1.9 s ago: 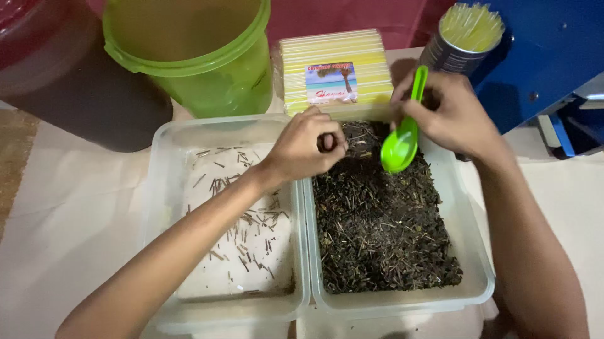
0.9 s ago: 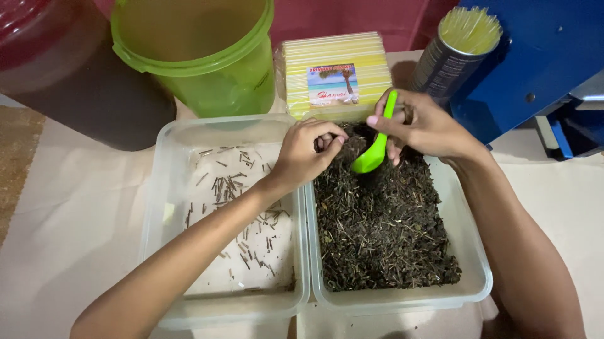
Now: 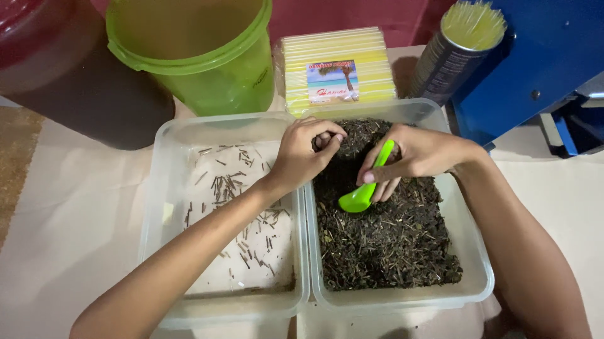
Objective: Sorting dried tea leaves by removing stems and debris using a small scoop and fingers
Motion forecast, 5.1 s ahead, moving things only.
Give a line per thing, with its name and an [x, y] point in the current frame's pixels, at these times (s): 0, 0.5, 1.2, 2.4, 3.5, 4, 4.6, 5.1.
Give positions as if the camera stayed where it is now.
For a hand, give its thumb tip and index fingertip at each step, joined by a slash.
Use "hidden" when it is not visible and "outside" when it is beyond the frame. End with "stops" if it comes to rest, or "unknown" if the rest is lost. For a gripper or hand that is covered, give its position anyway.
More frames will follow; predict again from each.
small green plastic scoop: [369, 185] [391, 146] [384, 240] [363, 221] [413, 210] [399, 200] [406, 182] [413, 167]
right hand: [369, 183]/[361, 191] [395, 146]/[381, 141] [399, 243]/[385, 231] [365, 218]/[373, 229] [426, 213]/[425, 204] [413, 201]/[416, 185] [396, 186]/[408, 173] [406, 185]/[403, 158]

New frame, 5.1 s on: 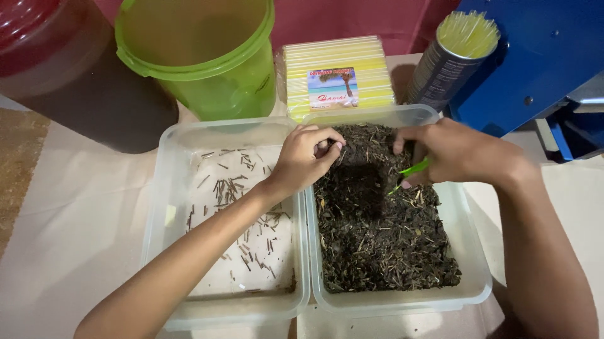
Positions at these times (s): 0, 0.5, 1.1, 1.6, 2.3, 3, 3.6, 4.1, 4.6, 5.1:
small green plastic scoop: [412, 170] [414, 172] [400, 175] [398, 143] [373, 121] [413, 102] [420, 114] [412, 121] [411, 132] [404, 130]
left hand: [342, 144]/[344, 148] [341, 144]/[343, 149] [343, 144]/[345, 147] [331, 132]/[329, 140] [327, 127]/[322, 145] [320, 136]/[332, 134] [320, 144]/[322, 146] [331, 136]/[334, 139] [343, 149]/[340, 150] [342, 149]/[348, 143]
right hand: [406, 188]/[402, 161] [421, 147]/[414, 151] [395, 170]/[411, 180] [402, 135]/[426, 153] [388, 127]/[397, 128] [423, 91]/[433, 88] [430, 106]/[438, 103] [414, 114]/[412, 103] [405, 120]/[420, 125] [394, 120]/[396, 125]

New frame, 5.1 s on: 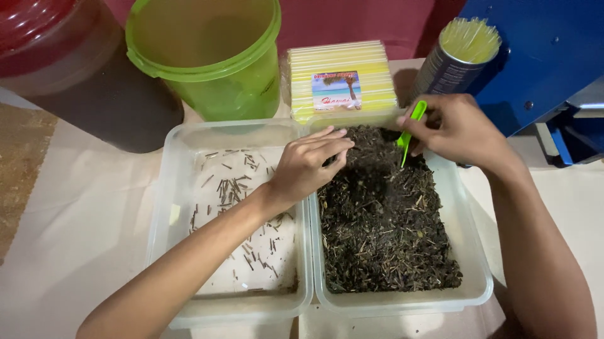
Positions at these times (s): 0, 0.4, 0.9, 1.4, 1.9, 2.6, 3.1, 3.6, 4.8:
small green plastic scoop: [408, 134] [414, 112] [414, 108] [403, 110] [407, 105] [412, 133] [411, 162] [399, 125] [399, 142]
left hand: [347, 151]/[353, 145] [349, 145]/[351, 138] [347, 146]/[352, 140] [348, 144]/[349, 142] [347, 142]/[347, 140] [346, 144]/[339, 153] [349, 143]/[346, 144] [349, 145]/[345, 143] [347, 144]/[353, 143]
right hand: [398, 123]/[400, 128] [419, 90]/[425, 100] [422, 84]/[428, 94] [408, 93]/[415, 92] [415, 90]/[421, 90] [409, 125]/[403, 120] [399, 150]/[415, 160] [396, 115]/[397, 106] [389, 132]/[385, 117]

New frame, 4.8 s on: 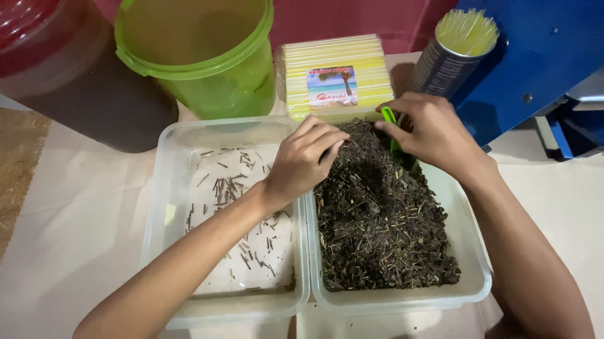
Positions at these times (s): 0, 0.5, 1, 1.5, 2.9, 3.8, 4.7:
small green plastic scoop: [395, 138] [370, 101] [358, 122] [363, 136] [407, 103] stops
left hand: [342, 141]/[349, 140] [339, 135]/[345, 135] [341, 136]/[342, 136] [337, 133]/[330, 141] [332, 135]/[343, 121] [326, 141]/[341, 131] [326, 148]/[333, 146]
right hand: [385, 128]/[381, 113] [373, 103]/[372, 97] [377, 131]/[364, 120] [393, 133]/[370, 128] [365, 156]/[354, 157] [375, 185]/[362, 153] [372, 153]/[354, 144]

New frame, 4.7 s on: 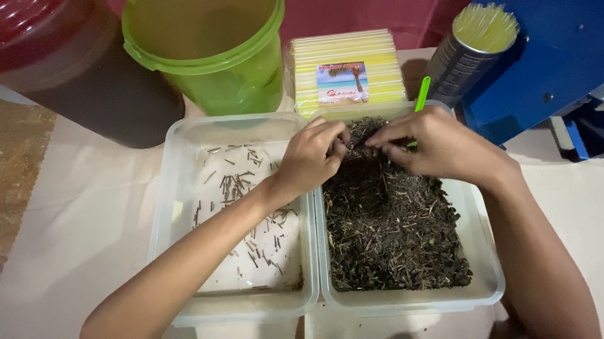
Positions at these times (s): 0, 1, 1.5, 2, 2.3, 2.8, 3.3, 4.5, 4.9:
left hand: [337, 146]/[344, 144] [350, 135]/[357, 135] [352, 136]/[359, 135] [352, 136]/[354, 139] [349, 130]/[345, 147] [350, 131]/[341, 147] [353, 133]/[341, 149] [354, 138]/[341, 154] [361, 145]/[354, 156]
right hand: [385, 152]/[366, 142] [392, 164]/[387, 152] [387, 138]/[390, 137] [387, 137]/[386, 134] [381, 135]/[377, 131] [375, 175]/[368, 159] [383, 143]/[374, 134] [395, 130]/[389, 121] [380, 155]/[379, 147]

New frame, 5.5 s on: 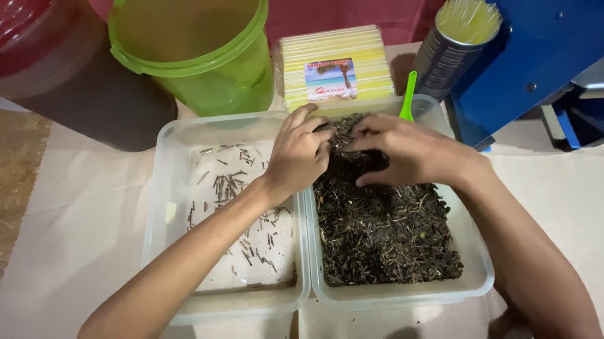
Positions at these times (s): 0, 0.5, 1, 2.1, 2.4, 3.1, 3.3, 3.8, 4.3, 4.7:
left hand: [323, 144]/[334, 138] [331, 145]/[344, 134] [360, 167]/[354, 152] [344, 149]/[353, 139] [347, 152]/[346, 146] [344, 146]/[348, 145] [342, 146]/[345, 144] [340, 141]/[348, 141] [341, 140]/[350, 133] [338, 138]/[347, 130]
right hand: [358, 185]/[345, 154] [366, 150]/[372, 152] [365, 150]/[364, 139] [379, 126]/[371, 117] [373, 142]/[367, 137] [368, 143]/[359, 142] [367, 149]/[357, 139] [383, 126]/[382, 122] [374, 153]/[367, 148] [370, 145]/[358, 137]

